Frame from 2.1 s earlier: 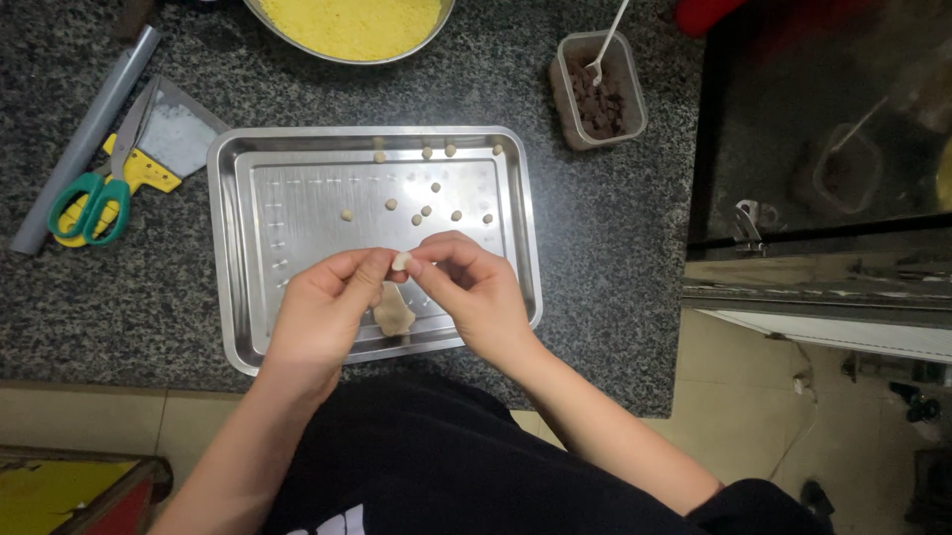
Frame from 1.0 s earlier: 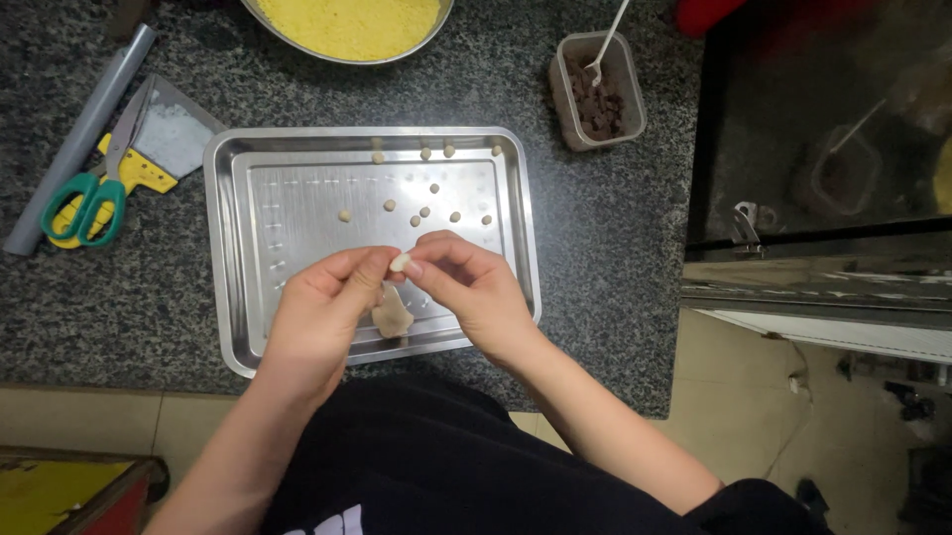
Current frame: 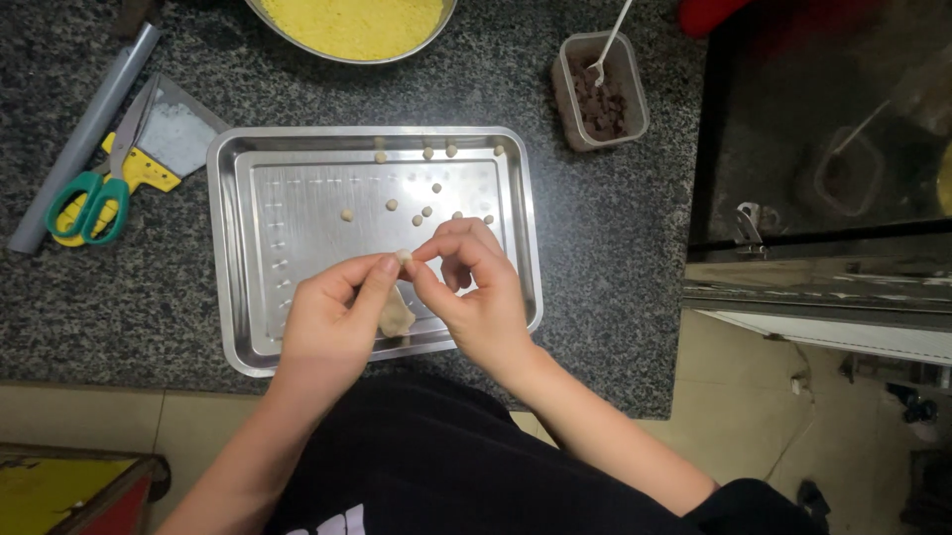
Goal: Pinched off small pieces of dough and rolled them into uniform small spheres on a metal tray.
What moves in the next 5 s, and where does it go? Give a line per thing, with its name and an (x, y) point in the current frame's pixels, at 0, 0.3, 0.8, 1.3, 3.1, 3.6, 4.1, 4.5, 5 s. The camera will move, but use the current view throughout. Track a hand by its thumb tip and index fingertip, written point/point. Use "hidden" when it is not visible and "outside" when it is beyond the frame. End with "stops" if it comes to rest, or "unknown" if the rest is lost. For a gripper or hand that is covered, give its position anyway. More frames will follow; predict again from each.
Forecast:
large dough lump: (396, 315) (396, 315) (396, 315) (396, 315) (396, 315) (396, 315) (396, 315) (393, 292) (392, 276)
small dough ball: (403, 257) (404, 255) (383, 250) (402, 253) (479, 234) stops
right hand: (408, 263)/(413, 256) (410, 262)/(415, 255) (407, 262)/(401, 249) (420, 255)/(407, 240) (501, 274)/(491, 264) (508, 297)/(497, 285) (514, 282)/(506, 272) (527, 268)/(517, 260) (529, 256)/(524, 240)

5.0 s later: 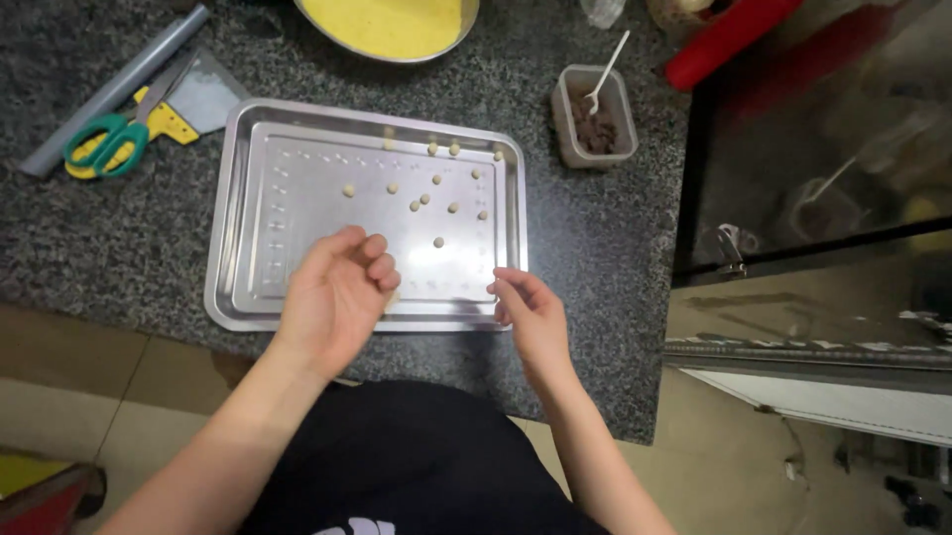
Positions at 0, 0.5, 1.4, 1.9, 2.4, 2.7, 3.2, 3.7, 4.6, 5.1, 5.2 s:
large dough lump: (369, 294) (373, 289) (436, 323) (455, 324) (427, 304) (436, 307) (453, 314) stops
small dough ball: hidden hidden hidden hidden (497, 276) (482, 286) (473, 286) (463, 290) (458, 299) (461, 288) (458, 287)
left hand: (358, 240)/(348, 240) (383, 302)/(362, 259) (438, 298)/(452, 289) (444, 329)/(460, 323) (426, 325)/(437, 300) (448, 301)/(462, 291) (455, 290)/(463, 288) (455, 278)/(466, 307) (451, 273)/(468, 315) (452, 275)/(463, 292) (451, 276)/(459, 288)
right hand: (498, 286)/(495, 272) (496, 296)/(493, 283) (441, 312)/(448, 301) (461, 295)/(460, 294) (493, 280)/(496, 271) (485, 291)/(481, 273) (474, 295)/(479, 264) (461, 294)/(461, 291) (461, 304)/(457, 281) (466, 293)/(464, 283) (463, 296)/(459, 280)

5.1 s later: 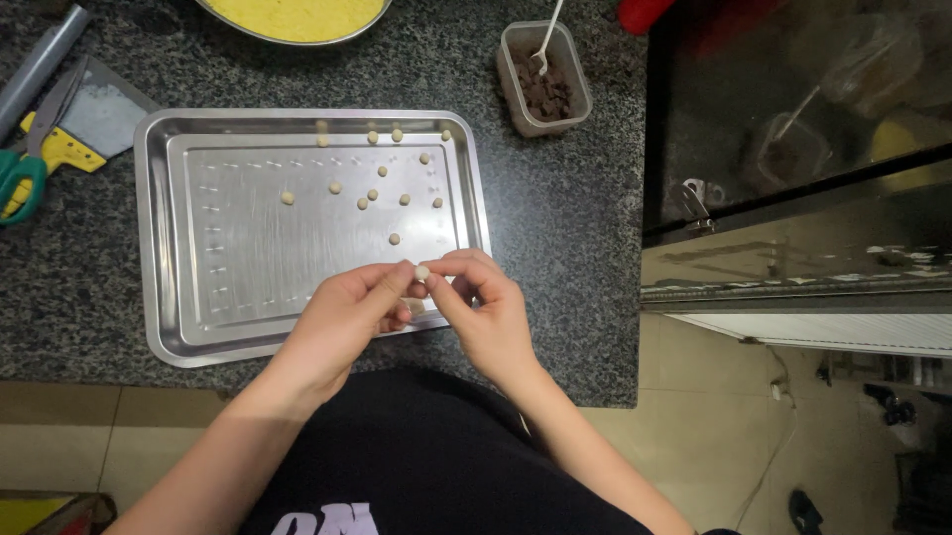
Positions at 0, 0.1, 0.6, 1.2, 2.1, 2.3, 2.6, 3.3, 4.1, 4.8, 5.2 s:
left hand: (410, 262)/(425, 277) (408, 263)/(421, 273) (401, 265)/(426, 298) (409, 265)/(424, 281) (402, 255)/(424, 277) (419, 278)/(419, 261) (416, 291)/(414, 260) (410, 282)/(433, 285) (416, 277)/(432, 284) (417, 282)/(437, 293) (416, 273)/(434, 300)
right hand: (427, 279)/(424, 268) (424, 283)/(417, 266) (421, 288)/(414, 282) (428, 277)/(421, 267) (428, 281)/(425, 280) (429, 280)/(428, 274) (425, 284)/(418, 274) (424, 281)/(435, 273) (440, 273)/(430, 257) (437, 283)/(419, 263) (412, 300)/(416, 275)

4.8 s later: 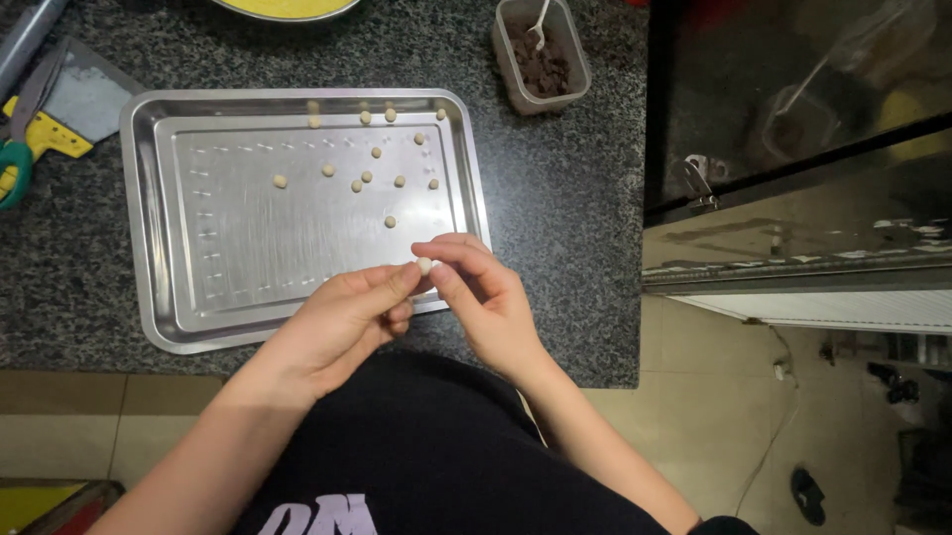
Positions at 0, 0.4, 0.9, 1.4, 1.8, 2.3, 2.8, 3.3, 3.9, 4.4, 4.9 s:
large dough lump: (410, 289) (410, 289) (410, 289) (413, 276) (405, 245) (409, 265) (424, 271) (420, 272) (391, 281) (381, 297) (381, 297)
small dough ball: (424, 265) (419, 273) (451, 188) (417, 186) stops
small dough ball: hidden hidden hidden hidden hidden hidden hidden hidden (464, 226) (431, 252) (415, 259)
left hand: (413, 268)/(434, 279) (411, 259)/(431, 286) (396, 276)/(401, 264) (394, 286)/(414, 267) (406, 274)/(384, 217) (417, 298)/(410, 226) (427, 276)/(411, 296) (418, 284)/(406, 303) (383, 275)/(373, 301) (382, 265)/(388, 268) (410, 262)/(418, 263)
right hand: (433, 270)/(414, 249) (408, 286)/(411, 261) (449, 213)/(459, 208) (452, 243)/(454, 229) (430, 246)/(428, 226) (409, 267)/(408, 242) (426, 247)/(418, 237) (421, 243)/(420, 237) (457, 225)/(454, 226) (430, 252)/(434, 239) (428, 254)/(412, 240)

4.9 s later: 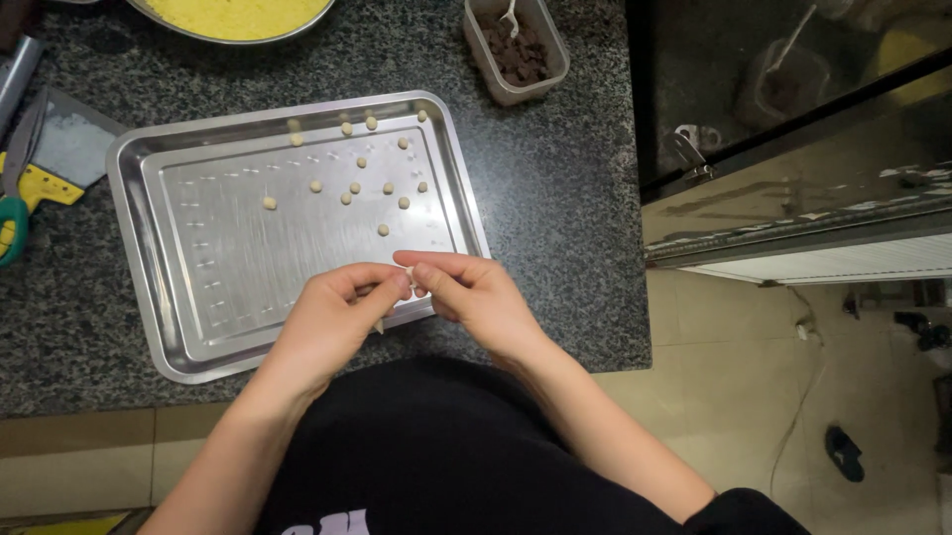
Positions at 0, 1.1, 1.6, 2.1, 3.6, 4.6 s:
left hand: (405, 279)/(414, 278) (393, 280)/(402, 276) (394, 278)/(385, 257) (392, 280)/(380, 249) (389, 279)/(391, 261) (400, 287)/(398, 259)
right hand: (421, 269)/(404, 255) (408, 288)/(411, 268) (420, 278)/(406, 263) stops

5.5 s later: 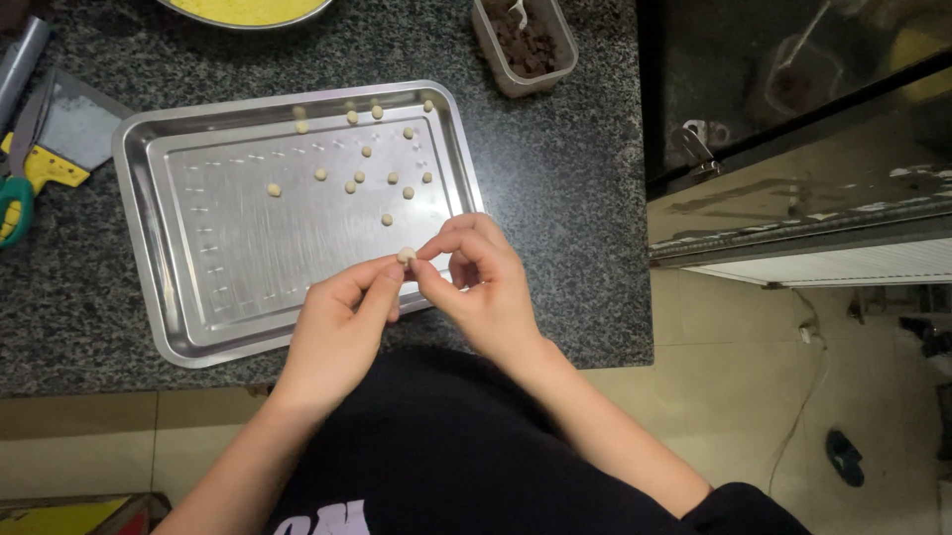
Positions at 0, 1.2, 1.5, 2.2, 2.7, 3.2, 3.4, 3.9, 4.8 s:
large dough lump: (383, 303) (383, 303) (383, 303) (383, 303) (389, 292) (378, 269) (389, 270) (404, 294) (391, 295)
small dough ball: (406, 256) (413, 264) (408, 267) (421, 216) stops
left hand: (392, 275)/(414, 266) (399, 267)/(416, 264) (401, 265)/(420, 265) (372, 291)/(366, 259) (378, 308)/(398, 271) (385, 280)/(366, 232) (393, 280)/(382, 232) (397, 267)/(421, 287) (389, 271)/(407, 299)
right hand: (412, 264)/(419, 256) (424, 265)/(404, 250) (404, 286)/(401, 251) (426, 196)/(439, 204) (462, 239)/(464, 240) (404, 282)/(403, 246) (399, 280)/(395, 254) (408, 275)/(407, 256) (410, 240)/(413, 244)

